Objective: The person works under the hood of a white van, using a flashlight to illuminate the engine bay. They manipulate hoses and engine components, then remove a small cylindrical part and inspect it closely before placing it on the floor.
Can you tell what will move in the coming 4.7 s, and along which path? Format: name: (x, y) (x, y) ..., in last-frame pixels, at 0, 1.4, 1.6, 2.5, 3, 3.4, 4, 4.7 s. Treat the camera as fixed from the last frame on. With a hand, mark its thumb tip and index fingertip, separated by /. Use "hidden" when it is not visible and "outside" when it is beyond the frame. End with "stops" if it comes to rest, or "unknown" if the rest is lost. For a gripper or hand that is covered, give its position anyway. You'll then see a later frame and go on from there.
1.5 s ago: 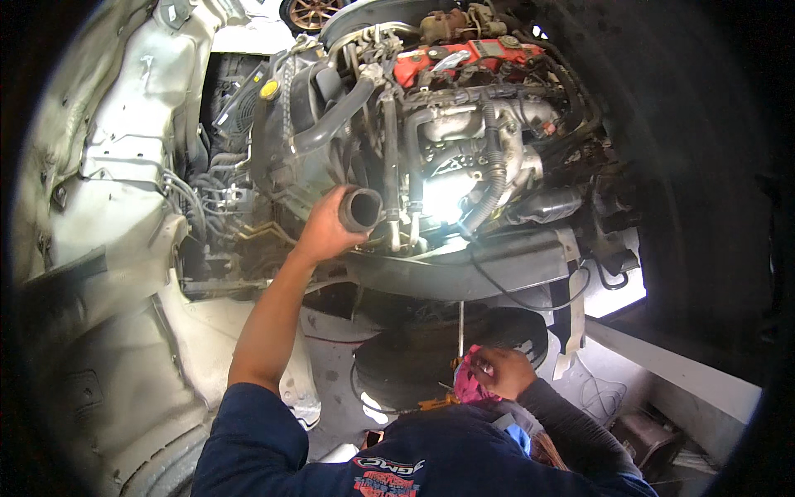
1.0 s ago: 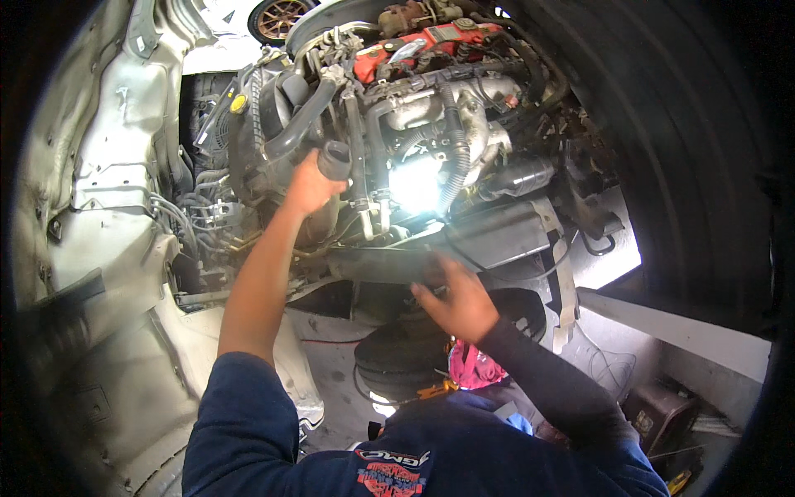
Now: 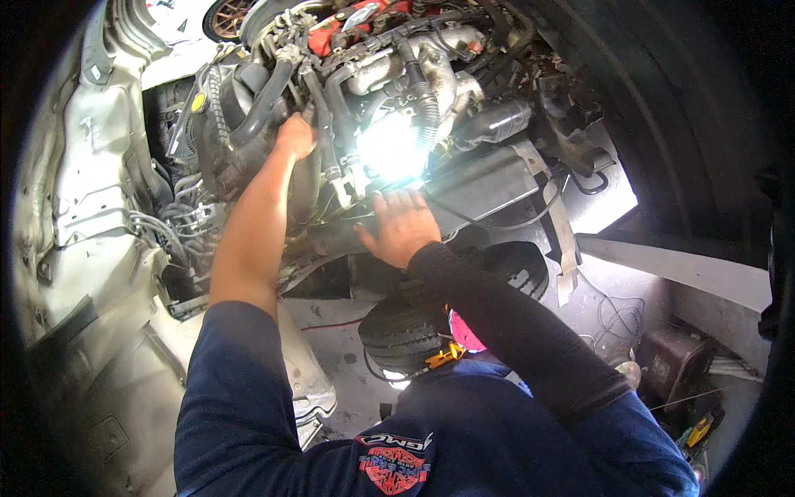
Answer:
black rubber hose: (307, 121) hidden hidden (343, 168) (353, 167) stops
left hand: (307, 139)/(302, 130) (332, 186)/(329, 159) (338, 174)/(338, 154) (335, 171)/(339, 159) (328, 167)/(338, 155) (344, 179)/(338, 158) (335, 164)/(345, 157) (355, 188)/(340, 161)
right hand: (362, 229)/(380, 199) (365, 232)/(377, 209) (366, 226)/(377, 206) (362, 209)/(372, 168) (371, 204)/(372, 163) (379, 201)/(377, 170) (383, 198)/(375, 162) (385, 197)/(379, 166)

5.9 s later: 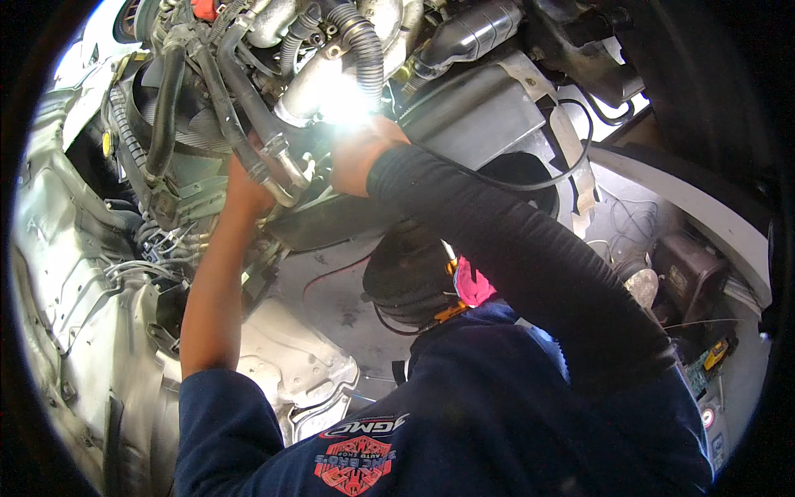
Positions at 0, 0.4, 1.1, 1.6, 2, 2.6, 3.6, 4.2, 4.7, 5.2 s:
black rubber hose: (307, 139) (305, 140) (300, 137) (302, 136) (295, 132) (307, 140) (317, 137) (286, 116) (299, 129) (304, 153)
left hand: (303, 163)/(276, 135) (299, 160)/(276, 146) (296, 148)/(279, 132) (299, 149)/(291, 123) (305, 147)/(279, 123) (300, 145)/(284, 121) (302, 147)/(314, 139) (300, 140)/(309, 132) (305, 151)/(293, 126) (302, 153)/(290, 128)
right hand: (344, 167)/(334, 138) (339, 169)/(332, 142) (337, 152)/(330, 126) (344, 164)/(331, 128) (344, 162)/(329, 126) (345, 166)/(331, 131) (343, 183)/(356, 134) (362, 166)/(363, 140) (351, 173)/(361, 151) (344, 185)/(352, 167)

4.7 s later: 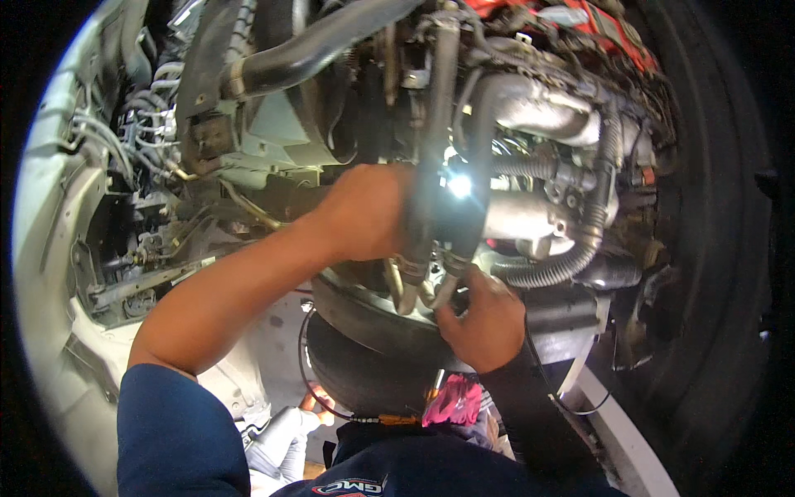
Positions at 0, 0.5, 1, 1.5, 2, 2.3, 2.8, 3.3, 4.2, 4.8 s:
black rubber hose: (429, 209) (402, 225) (393, 193) (399, 187) (388, 181) (399, 171) (400, 161) (380, 199) (392, 212) (396, 214)
left hand: (416, 235)/(424, 198) (405, 228)/(402, 183) (397, 230)/(403, 187) (402, 231)/(401, 193) (380, 234)/(399, 165) (385, 229)/(397, 151) (380, 211)/(401, 141) (374, 222)/(396, 175) (390, 243)/(407, 178) (403, 239)/(411, 187)
right hand: (443, 294)/(461, 279) (436, 306)/(448, 290) (437, 313)/(443, 292) (436, 313)/(445, 291) (436, 312)/(442, 290) (437, 310)/(442, 292) (426, 304)/(439, 281) (437, 302)/(447, 286) (431, 298)/(453, 247) (433, 295)/(452, 242)

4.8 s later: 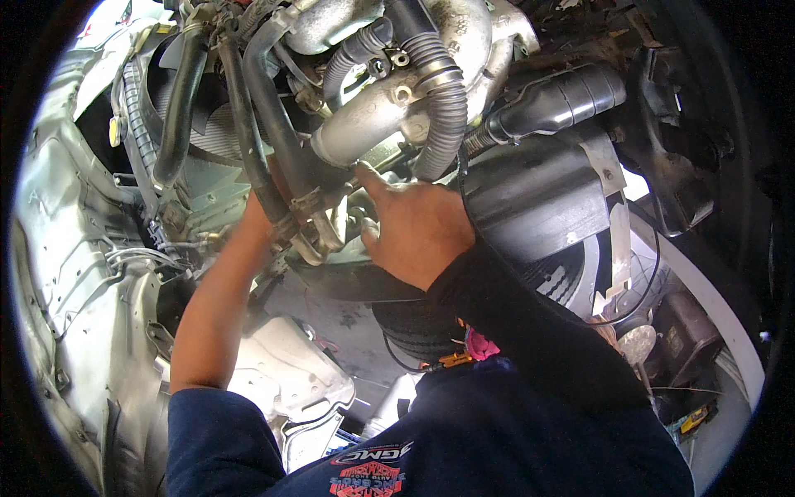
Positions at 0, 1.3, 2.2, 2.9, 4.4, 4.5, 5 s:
black rubber hose: (323, 178) (323, 171) (311, 167) (313, 133) (307, 182) (312, 182) (313, 175)
left hand: (340, 193)/(325, 148) (342, 187)/(322, 155) (335, 189)/(313, 138) (334, 154)/(311, 121) (316, 200)/(302, 166) (323, 208)/(305, 164) (323, 213)/(311, 156)
right hand: (373, 231)/(369, 173) (369, 223)/(375, 162) (367, 249)/(385, 209) (369, 244)/(387, 228) (369, 244)/(386, 226) (370, 245)/(386, 227) (368, 243)/(381, 223)

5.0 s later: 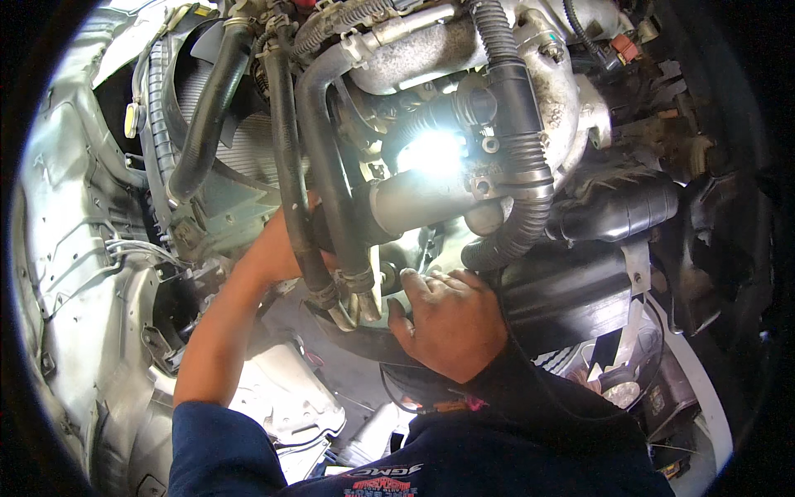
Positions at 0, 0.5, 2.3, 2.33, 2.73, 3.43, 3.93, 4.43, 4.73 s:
black rubber hose: (348, 220) (363, 213) (362, 187) (361, 186) (363, 170) (372, 195) (382, 197) (382, 201) (383, 206)
left hand: (354, 265)/(347, 197) (358, 252)/(361, 185) (343, 225)/(317, 161) (348, 223)/(325, 160) (353, 193)/(344, 141) (353, 184)/(338, 135) (357, 191)/(348, 136) (346, 191)/(343, 139) (349, 182)/(347, 136)
right hand: (399, 307)/(414, 287) (396, 304)/(411, 283) (403, 283)/(426, 263) (402, 282)/(426, 262) (401, 276)/(422, 263) (411, 239)/(429, 211) (412, 226)/(423, 206) (397, 229)/(414, 210) (395, 235)/(411, 218)

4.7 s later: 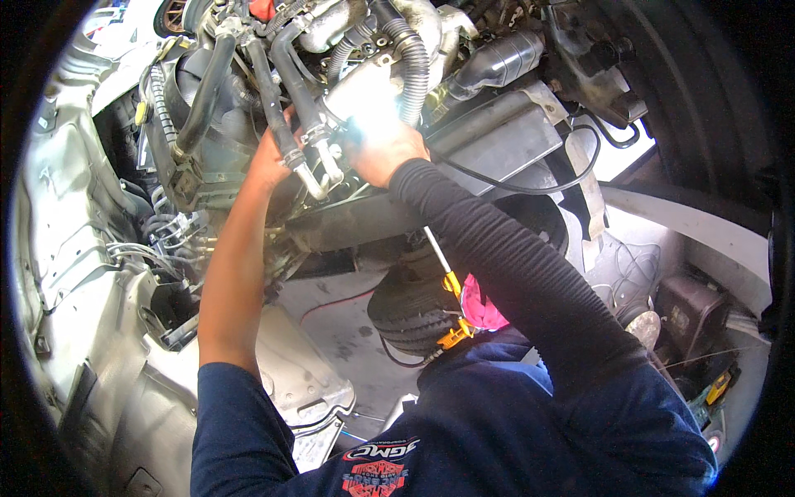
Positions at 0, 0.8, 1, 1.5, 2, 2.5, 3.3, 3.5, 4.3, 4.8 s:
black rubber hose: (338, 137) (336, 135) (336, 134) (340, 143) (341, 142) (344, 140) (343, 120) (347, 125) (351, 118) (348, 106)
left hand: (311, 129)/(305, 103) (314, 137)/(309, 105) (314, 139)/(310, 104) (316, 140)/(310, 101) (309, 137)/(307, 106) (315, 120)/(310, 96) (341, 95)/(330, 76) (348, 98)/(328, 70) (351, 97)/(336, 71) (346, 98)/(339, 82)
right hand: (347, 140)/(359, 135) (342, 142)/(356, 139) (343, 151)/(353, 145) (352, 124)/(342, 137) (354, 132)/(342, 134) (368, 134)/(361, 129) (376, 110)/(363, 120) (373, 114)/(361, 121) (372, 110)/(359, 117) (369, 101)/(354, 114)

